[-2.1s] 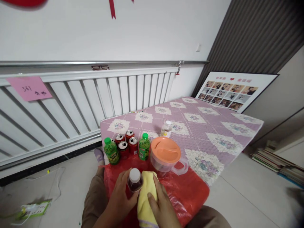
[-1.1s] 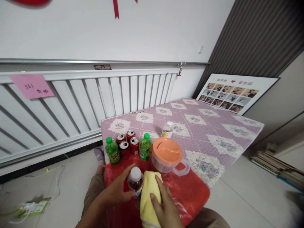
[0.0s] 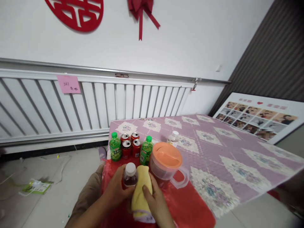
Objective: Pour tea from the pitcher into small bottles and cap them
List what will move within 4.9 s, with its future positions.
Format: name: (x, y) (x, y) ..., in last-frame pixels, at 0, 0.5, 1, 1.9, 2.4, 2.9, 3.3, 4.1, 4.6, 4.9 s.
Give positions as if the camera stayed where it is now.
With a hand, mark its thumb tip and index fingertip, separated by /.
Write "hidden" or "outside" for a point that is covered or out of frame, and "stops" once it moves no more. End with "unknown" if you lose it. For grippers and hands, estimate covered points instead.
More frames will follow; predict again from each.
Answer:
yellow cloth: (142, 193) (141, 194) (141, 194) (141, 197) (141, 198) (137, 197) (140, 195) (139, 198) (139, 198) (141, 197)
left hand: (133, 186)/(130, 166) (136, 188)/(129, 165) (129, 192)/(131, 165) (130, 190)/(130, 173) (126, 194)/(129, 167) (132, 190)/(132, 171) (124, 190)/(129, 166) (123, 188)/(126, 164) (131, 189)/(131, 170) (126, 191)/(130, 170)
right hand: (145, 185)/(147, 171) (148, 187)/(151, 171) (146, 187)/(148, 172) (145, 189)/(148, 173) (145, 190)/(146, 174) (143, 190)/(147, 174) (145, 187)/(148, 173) (144, 190)/(146, 175) (145, 191)/(148, 174) (146, 188)/(149, 174)

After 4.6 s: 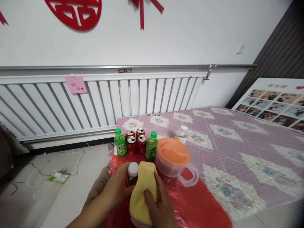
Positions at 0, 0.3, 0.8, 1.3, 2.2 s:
yellow cloth: (143, 194) (146, 193) (142, 195) (161, 214) (175, 213)
right hand: (149, 188)/(153, 171) (150, 185)/(154, 170) (147, 191)/(150, 172) (163, 208)/(163, 186) (175, 208)/(174, 190)

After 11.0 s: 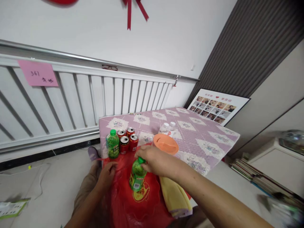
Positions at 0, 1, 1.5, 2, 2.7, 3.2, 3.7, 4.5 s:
left hand: (114, 167)/(118, 165) (144, 177)/(140, 162) (142, 177)/(139, 161) (143, 176)/(139, 161) (144, 176)/(139, 160) (144, 176)/(139, 161) (143, 176)/(139, 162) (144, 176)/(141, 163)
right hand: (144, 165)/(139, 162) (138, 162)/(145, 160) (139, 164)/(144, 160) (145, 172)/(136, 160) (144, 169)/(140, 160) (141, 168)/(144, 161) (138, 166)/(144, 158) (144, 164)/(141, 156)

